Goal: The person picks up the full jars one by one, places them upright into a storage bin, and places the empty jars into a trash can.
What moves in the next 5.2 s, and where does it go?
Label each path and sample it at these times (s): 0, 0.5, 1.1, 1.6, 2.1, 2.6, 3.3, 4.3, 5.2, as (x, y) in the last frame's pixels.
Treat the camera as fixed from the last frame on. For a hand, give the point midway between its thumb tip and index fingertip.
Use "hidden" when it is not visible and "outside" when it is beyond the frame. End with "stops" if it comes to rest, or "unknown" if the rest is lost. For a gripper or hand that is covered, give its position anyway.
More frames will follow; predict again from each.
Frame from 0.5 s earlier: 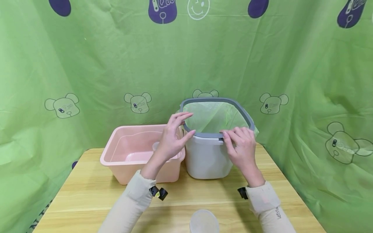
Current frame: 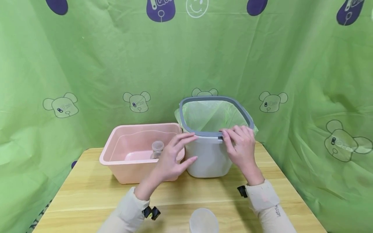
empty clear plastic jar with lid: (204, 221) (204, 221) (205, 223) (203, 225) (202, 218) (200, 205) (196, 173) (188, 137) (196, 120)
left hand: (206, 148) (216, 206) (221, 225) (218, 232) (217, 222) (216, 206) (207, 177) (192, 141) (204, 122)

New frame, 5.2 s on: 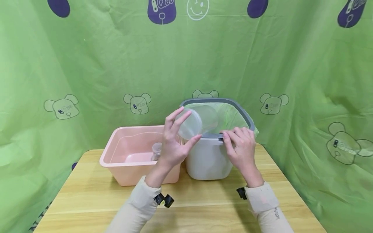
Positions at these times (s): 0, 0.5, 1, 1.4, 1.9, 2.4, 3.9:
left hand: (204, 124) (208, 119) (213, 119) (212, 121) (211, 122) (210, 121) (203, 133)

